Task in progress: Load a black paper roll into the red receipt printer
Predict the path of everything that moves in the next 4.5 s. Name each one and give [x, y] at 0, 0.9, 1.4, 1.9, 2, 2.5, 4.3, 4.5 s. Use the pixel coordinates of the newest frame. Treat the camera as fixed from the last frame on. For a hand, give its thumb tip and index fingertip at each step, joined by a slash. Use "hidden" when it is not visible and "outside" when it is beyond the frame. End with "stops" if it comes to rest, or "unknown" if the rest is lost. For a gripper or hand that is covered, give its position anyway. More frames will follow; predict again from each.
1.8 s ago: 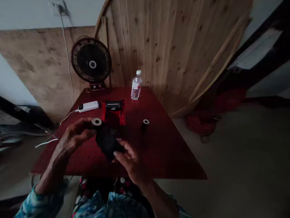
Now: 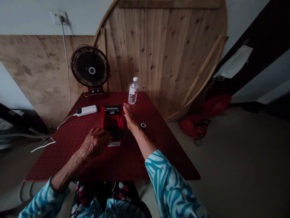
left hand: [111, 139]/[112, 139] [102, 124]/[101, 119] [103, 130]/[105, 121] [102, 131]/[104, 121] [102, 131]/[103, 120] [105, 123]/[107, 120] [91, 124]/[90, 120] [89, 128]/[87, 124]
right hand: [124, 105]/[122, 104] [123, 121]/[123, 117] [127, 124]/[125, 121] [126, 125]/[124, 123] stops

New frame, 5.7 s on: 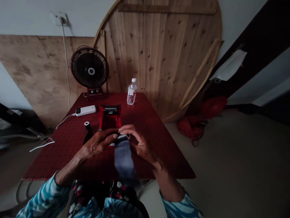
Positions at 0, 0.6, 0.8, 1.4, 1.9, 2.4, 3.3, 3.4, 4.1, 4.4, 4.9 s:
red receipt printer with black lid: [111, 120] [111, 120] [111, 120] [111, 120] [111, 126] [110, 127] [110, 129] [110, 129] [111, 127] [112, 126] [114, 127]
left hand: [118, 135]/[121, 131] [108, 126]/[111, 122] [107, 126]/[111, 125] [109, 134]/[111, 130] [108, 137]/[110, 137] [108, 140]/[111, 138] [102, 124]/[103, 120] [102, 126]/[104, 121] [101, 131]/[101, 121] [107, 123]/[108, 119] [108, 125]/[113, 124]
right hand: [124, 141]/[120, 136] [134, 129]/[132, 124] [133, 131]/[130, 126] [127, 122]/[126, 117] [124, 107]/[119, 107] [122, 116]/[121, 117] [122, 122]/[121, 118] [123, 123]/[121, 120] [125, 125]/[122, 123] stops

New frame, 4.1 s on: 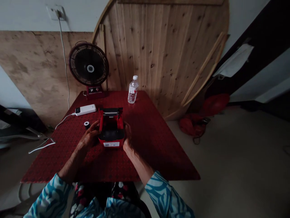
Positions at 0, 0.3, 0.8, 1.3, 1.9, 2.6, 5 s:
black paper roll with white core: [87, 125] [87, 125] [87, 125] [87, 125] [87, 125] [96, 119] hidden
black paper roll with white core: hidden hidden hidden [123, 124] [143, 125] [140, 124] [140, 124]
left hand: [101, 132]/[101, 121] [107, 123]/[109, 120] [109, 125]/[114, 125] [119, 127]/[122, 122] [83, 129]/[82, 123] [96, 125]/[96, 118] [100, 124]/[99, 120]
right hand: [126, 125]/[123, 123] [126, 126]/[122, 123] [126, 125]/[121, 123] [119, 130]/[122, 118] [140, 126]/[142, 121] [137, 127]/[139, 120] [121, 121]/[121, 115]

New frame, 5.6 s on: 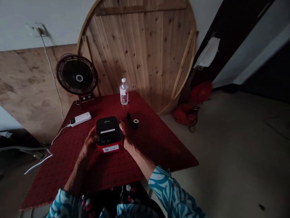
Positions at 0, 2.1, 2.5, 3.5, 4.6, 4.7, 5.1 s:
black paper roll with white core: hidden [90, 123] [87, 134] [88, 137] hidden hidden hidden
black paper roll with white core: [135, 124] [135, 124] [135, 124] [129, 122] [109, 129] [107, 130] hidden
left hand: [98, 135]/[99, 126] [93, 128]/[92, 120] [88, 138]/[88, 131] [86, 134]/[87, 131] [104, 135]/[107, 129] [104, 132]/[108, 126] [105, 131]/[110, 129]

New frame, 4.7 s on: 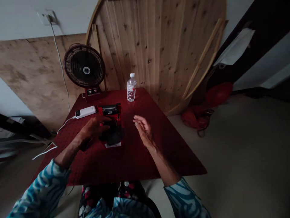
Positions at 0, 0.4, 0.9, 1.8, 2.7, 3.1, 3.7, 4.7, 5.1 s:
red receipt printer with black lid: [111, 124] [111, 124] [111, 124] hidden [112, 130] [112, 130] [112, 127] stops
black paper roll with white core: [110, 125] hidden hidden hidden hidden hidden hidden hidden [118, 122]
left hand: [107, 127]/[111, 121] [108, 126]/[113, 125] [111, 131]/[113, 129] [110, 141]/[113, 140] [103, 124]/[102, 117] [102, 132]/[101, 121] [102, 131]/[101, 120] [110, 124]/[111, 122] [115, 126]/[114, 120]
right hand: [135, 122]/[135, 117] [133, 125]/[131, 120] [133, 126]/[131, 121] unknown

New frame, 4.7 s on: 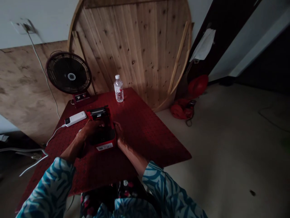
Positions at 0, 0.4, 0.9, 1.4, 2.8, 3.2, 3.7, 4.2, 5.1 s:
black paper roll with white core: hidden [107, 125] [117, 122] [130, 122] stops
left hand: [101, 128]/[102, 126] [104, 129]/[103, 123] [91, 129]/[92, 124] [82, 137]/[83, 132] unknown
right hand: [115, 124]/[112, 122] [110, 127]/[110, 120] [116, 125]/[117, 119] [130, 124]/[131, 119] [135, 120]/[134, 116] [133, 120]/[131, 117] [108, 104]/[106, 110] [111, 122]/[110, 117] [116, 125]/[112, 121]

